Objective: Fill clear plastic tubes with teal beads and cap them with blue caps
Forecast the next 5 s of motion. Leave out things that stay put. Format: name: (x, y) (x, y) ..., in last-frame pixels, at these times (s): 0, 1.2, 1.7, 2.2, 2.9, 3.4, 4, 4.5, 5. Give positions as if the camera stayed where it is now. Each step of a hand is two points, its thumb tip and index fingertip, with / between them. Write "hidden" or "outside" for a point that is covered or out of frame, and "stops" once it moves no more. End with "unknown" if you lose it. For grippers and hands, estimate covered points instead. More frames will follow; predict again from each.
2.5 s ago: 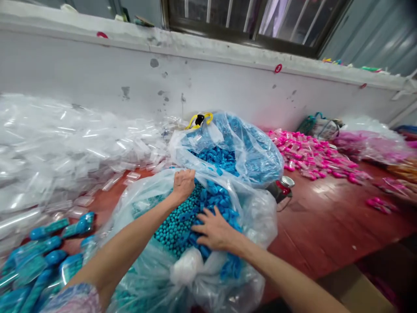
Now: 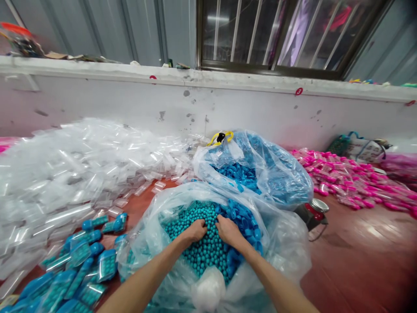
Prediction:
clear plastic tube: hidden hidden (195, 233) (208, 226) (213, 225) (212, 226) (209, 230) (210, 233) (208, 237)
blue cap: hidden hidden hidden (226, 216) (226, 219) (219, 218) (214, 221) (213, 223) (212, 227)
left hand: (210, 229)/(210, 232) (196, 232)/(208, 221) (196, 234)/(198, 232) (217, 221)/(216, 227) (222, 224)/(219, 226) (218, 220)/(216, 223) (219, 225)/(217, 217) (218, 225)/(215, 217) (214, 231)/(212, 223)
right hand: (218, 223)/(216, 224) (221, 221)/(217, 219) (223, 217)/(221, 217) (225, 216)/(223, 215) (226, 218)/(223, 216) (224, 217)/(220, 215) (220, 219)/(219, 225) (220, 223)/(216, 229) (221, 224)/(217, 214)

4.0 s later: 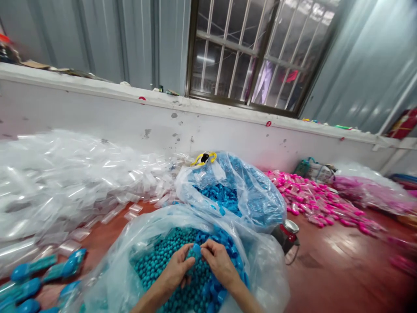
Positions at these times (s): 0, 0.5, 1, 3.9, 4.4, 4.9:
clear plastic tube: (190, 263) (191, 266) (188, 272) (188, 260) (192, 257) (195, 254)
left hand: (200, 255)/(199, 245) (199, 256)/(197, 245) (195, 263)/(193, 253) (201, 255)/(197, 256) unknown
right hand: (202, 248)/(201, 255) (202, 253)/(198, 260) (203, 254)/(200, 242) (214, 250)/(207, 240) (213, 248)/(208, 238) (213, 246)/(210, 240)

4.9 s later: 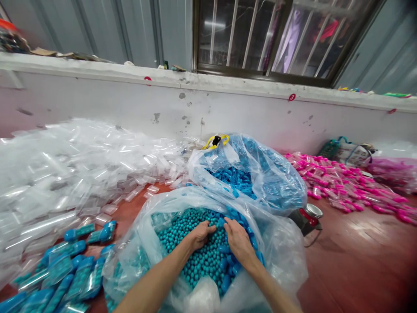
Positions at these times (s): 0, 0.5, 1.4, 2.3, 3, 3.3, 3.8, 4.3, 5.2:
clear plastic tube: (208, 230) (209, 230) (197, 241) (198, 247) (195, 253) (196, 251) (199, 255) (97, 269) (97, 269)
blue cap: hidden (228, 222) (217, 227) (200, 234) (198, 241) (196, 236) (197, 240) (104, 251) (104, 251)
left hand: (220, 225)/(217, 226) (214, 228)/(216, 224) (207, 237)/(204, 236) (204, 238)/(201, 226) (203, 242)/(200, 236) (200, 240)/(198, 228) (202, 240)/(202, 238) (144, 235)/(152, 231) (183, 230)/(189, 229)
right hand: (225, 225)/(222, 219) (229, 225)/(225, 220) (216, 232)/(213, 226) (208, 233)/(205, 249) (207, 238)/(204, 224) (191, 280)/(198, 231) (189, 273)/(192, 235) (207, 225)/(202, 222) (209, 232)/(202, 233)

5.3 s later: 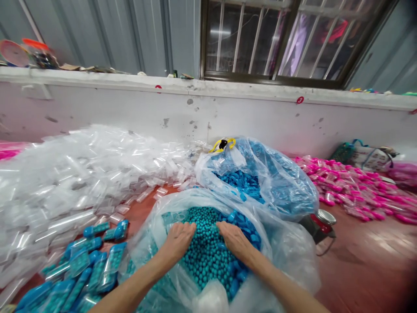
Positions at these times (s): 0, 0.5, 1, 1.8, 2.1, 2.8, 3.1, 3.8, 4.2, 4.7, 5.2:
clear plastic tube: hidden (201, 227) (204, 238) (213, 235) (204, 228) (214, 248) (214, 243) (199, 244) (200, 253) (203, 259) (204, 261)
blue cap: hidden hidden hidden hidden hidden hidden hidden (224, 229) (218, 244) (207, 247) (208, 248)
left hand: (189, 232)/(194, 230) (201, 234)/(202, 226) (198, 259)/(205, 244) (177, 240)/(181, 231) (195, 234)/(206, 217) (215, 256)/(220, 251) (222, 247)/(221, 240) (211, 241)/(204, 239) (211, 247)/(208, 241) (212, 250)/(210, 240) (210, 248)/(207, 242)
right hand: (222, 232)/(214, 232) (205, 231)/(195, 225) (207, 255)/(205, 244) (216, 239)/(218, 234) (202, 231)/(199, 228) (231, 246)/(226, 248) (232, 236)/(224, 237) (223, 236)/(220, 232) (218, 244)/(217, 250) (214, 246)/(222, 262) (213, 251)/(214, 256)

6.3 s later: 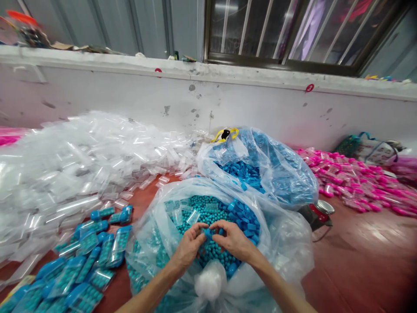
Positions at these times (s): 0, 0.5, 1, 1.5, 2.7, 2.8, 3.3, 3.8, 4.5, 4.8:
clear plastic tube: (203, 244) (205, 246) (205, 248) (203, 242) (129, 246) (122, 246) stops
blue cap: (207, 234) (209, 234) (207, 237) (206, 230) (133, 231) (126, 231) stops
clear plastic tube: (194, 217) (194, 217) (194, 217) (194, 217) (194, 217) (194, 217) (202, 221) (204, 225) (208, 231) (209, 231)
left hand: (210, 232)/(208, 228) (212, 239)/(210, 226) (213, 240)/(210, 235) (208, 235)/(206, 228) (156, 221)/(158, 215) (180, 220)/(182, 213) (210, 218)/(202, 215) (202, 233)/(213, 221) (207, 237)/(210, 231) unknown
right hand: (214, 237)/(208, 231) (214, 234)/(214, 233) (211, 238)/(213, 239) (209, 235)/(202, 226) (230, 221)/(223, 221) (233, 226)/(225, 225) (225, 229)/(225, 229) (224, 227)/(219, 223) (228, 229)/(225, 230) (233, 227)/(230, 229)

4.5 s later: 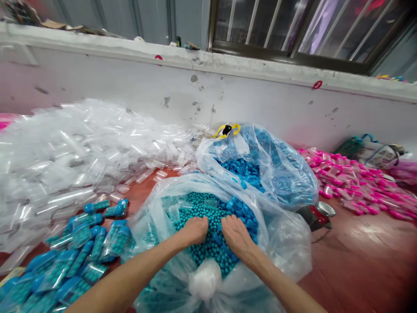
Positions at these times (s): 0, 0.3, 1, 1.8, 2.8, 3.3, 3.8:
clear plastic tube: (205, 229) (206, 228) (210, 227) (207, 232) (213, 238) (209, 223) (207, 222)
blue cap: hidden (228, 220) (216, 218) (212, 222) (216, 229) (206, 216) (206, 214)
right hand: (226, 227)/(222, 228) (231, 225)/(227, 227) (220, 217)/(215, 214) (218, 225)/(213, 231) (220, 226)/(216, 218) (199, 249)/(206, 215) (200, 250)/(205, 213)

